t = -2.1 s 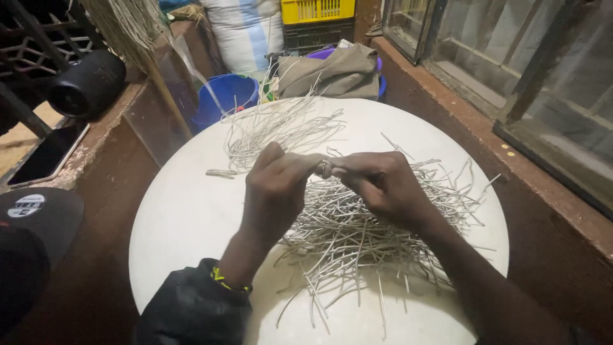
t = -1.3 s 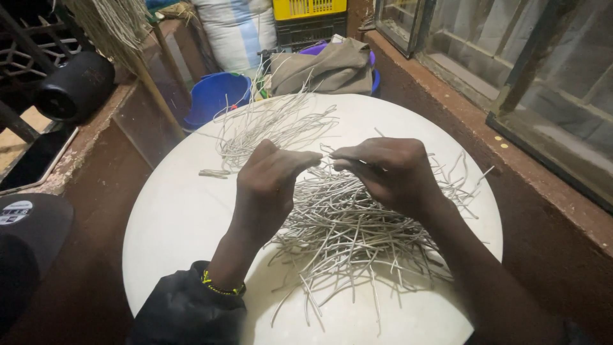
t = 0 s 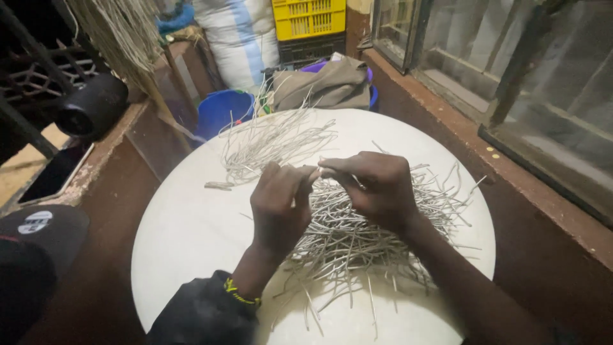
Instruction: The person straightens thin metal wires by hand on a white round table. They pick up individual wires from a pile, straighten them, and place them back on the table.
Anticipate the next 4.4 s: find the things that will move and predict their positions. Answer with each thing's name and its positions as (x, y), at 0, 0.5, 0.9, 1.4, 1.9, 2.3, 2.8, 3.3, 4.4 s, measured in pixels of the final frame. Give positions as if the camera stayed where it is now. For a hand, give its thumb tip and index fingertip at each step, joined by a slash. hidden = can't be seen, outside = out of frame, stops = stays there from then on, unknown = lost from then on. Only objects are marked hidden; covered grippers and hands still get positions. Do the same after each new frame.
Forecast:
single thin grey wire: (319, 171) (335, 232) (323, 196) (282, 195) (318, 180) (315, 176) (317, 195) (323, 192) (277, 191)
left hand: (314, 170)/(318, 174) (326, 230)/(331, 238) (317, 199)/(319, 200) (300, 193)/(308, 195) (311, 179)/(315, 181) (308, 180)/(312, 179) (309, 188)/(317, 192) (316, 193)/(322, 189) (305, 179)/(313, 176)
right hand: (328, 169)/(321, 164) (354, 239)/(350, 237) (331, 194)/(325, 192) (331, 185)/(326, 186) (330, 177)/(325, 176) (333, 178)/(321, 173) (334, 194)/(325, 196) (327, 191)/(321, 189) (327, 176)/(319, 173)

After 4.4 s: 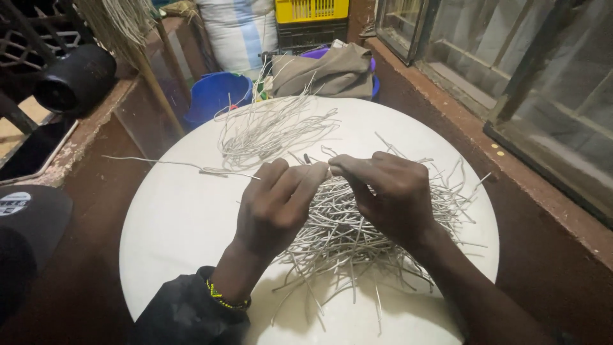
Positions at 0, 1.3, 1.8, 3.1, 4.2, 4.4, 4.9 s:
single thin grey wire: (287, 182) (322, 173) (321, 166) (329, 165) (327, 166) (323, 167) (330, 153)
left hand: (320, 170)/(328, 167) (322, 180)/(326, 174) (305, 172)/(317, 159) (319, 172)/(323, 160) (315, 171)/(334, 165) (301, 168)/(322, 162) (307, 170)/(324, 150)
right hand: (342, 168)/(333, 164) (339, 177)/(331, 154) (353, 170)/(344, 165) (342, 177)/(338, 160) (346, 182)/(329, 174) (354, 180)/(331, 172) (351, 178)/(336, 162)

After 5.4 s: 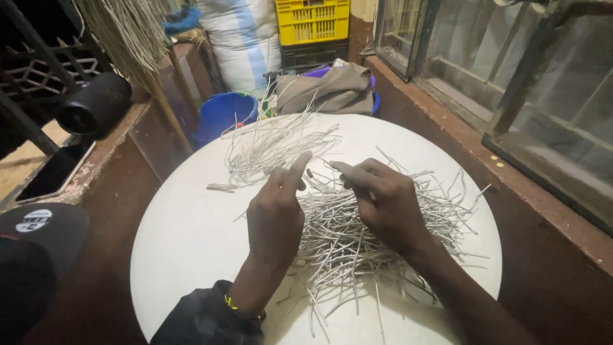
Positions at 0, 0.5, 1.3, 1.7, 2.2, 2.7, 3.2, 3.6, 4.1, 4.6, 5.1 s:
single thin grey wire: (317, 161) (349, 222) (316, 175) (323, 175) (358, 218) (318, 181) (327, 187) (324, 185) (299, 219) (278, 249) (278, 249)
left hand: (285, 186)/(307, 155) (313, 211)/(339, 218) (279, 188)/(303, 161) (297, 196)/(309, 165) (329, 207)/(356, 206) (288, 196)/(305, 184) (309, 192)/(332, 189) (305, 187)/(328, 188) (244, 164)/(260, 159) (233, 175)/(243, 166) (238, 179)/(232, 170)
right hand: (349, 179)/(334, 169) (384, 224)/(369, 232) (343, 185)/(341, 177) (359, 180)/(344, 176) (368, 220)/(364, 216) (361, 195)/(339, 188) (384, 173)/(377, 170) (363, 166)/(361, 161) (311, 225)/(301, 209) (391, 176)/(392, 168) (378, 176)/(377, 168)

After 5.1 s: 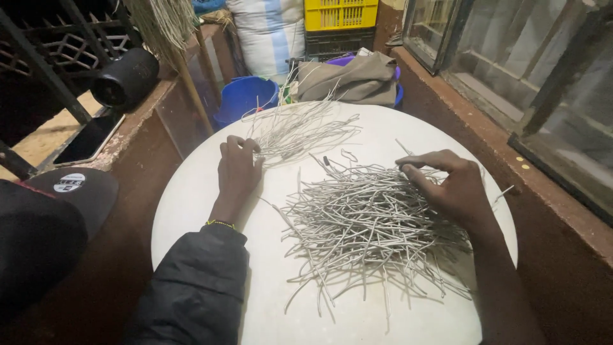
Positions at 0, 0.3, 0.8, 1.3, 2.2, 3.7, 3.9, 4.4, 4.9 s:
tangle of long pale wires: (301, 133) (301, 133) (301, 133) (301, 133) (301, 133) (284, 134) (282, 132) (297, 130) (295, 135)
left hand: (260, 162)/(255, 153) (255, 150)/(246, 142) (258, 153)/(255, 158) (256, 143)/(247, 153) (228, 165)/(230, 163) (233, 138)/(228, 138) (218, 140)/(214, 140) (245, 144)/(239, 144) (256, 152)/(247, 152)
right hand: (402, 168)/(402, 159) (404, 166)/(404, 159) (411, 163)/(404, 158) (405, 163)/(400, 160) (405, 167)/(400, 162) (332, 103)/(333, 106) (347, 106)/(349, 107) (343, 100)/(347, 107) (305, 109)/(301, 100)

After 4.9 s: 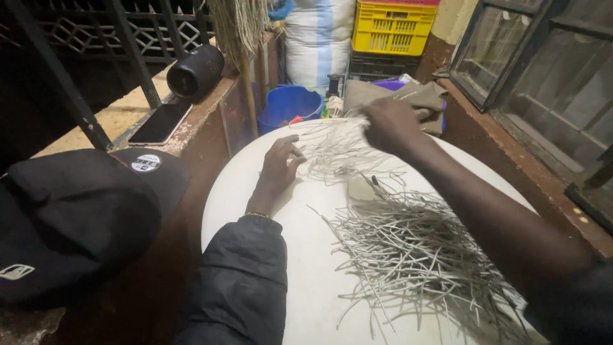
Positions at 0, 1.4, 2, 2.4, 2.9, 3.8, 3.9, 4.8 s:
tangle of long pale wires: (350, 149) (346, 146) (332, 153) (338, 160) (336, 167) (330, 165) (331, 166) (342, 147)
left hand: (305, 159)/(298, 158) (307, 154)/(305, 153) (285, 137)/(281, 138) (299, 145)/(284, 136) (303, 142)/(299, 143) (292, 128)/(295, 122) (293, 129)/(296, 123) (330, 217)/(316, 146)
right hand: (366, 125)/(363, 117) (339, 102)/(337, 99) (336, 141)/(333, 113) (301, 148)/(302, 140) (306, 146)/(299, 146) (296, 140)/(292, 134) (294, 138)/(289, 134) (350, 48)/(343, 50)

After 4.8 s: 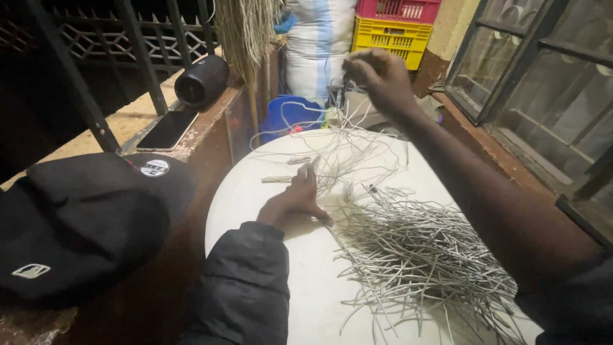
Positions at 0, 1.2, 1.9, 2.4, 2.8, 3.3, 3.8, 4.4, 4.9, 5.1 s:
tangle of long pale wires: (345, 156) (351, 160) (354, 157) (362, 159) (359, 150) (357, 154) (354, 146) (348, 154) (334, 156) (339, 155)
left hand: (331, 225)/(318, 155) (314, 184)/(284, 121) (307, 166)/(314, 144) (332, 175)/(347, 148) (329, 176)/(347, 147) (323, 165)/(331, 143) (318, 188)/(317, 187) (291, 148)/(313, 130) (280, 137)/(285, 128) (288, 149)/(296, 131)
right hand: (354, 63)/(347, 64) (423, 24)/(420, 14) (439, 40)/(446, 26) (363, 61)/(350, 77) (422, 41)/(426, 28) (449, 15)/(446, 16) (491, 16)/(506, 15) (408, 82)/(397, 70) (378, 148)/(374, 147) (391, 109)/(387, 110)

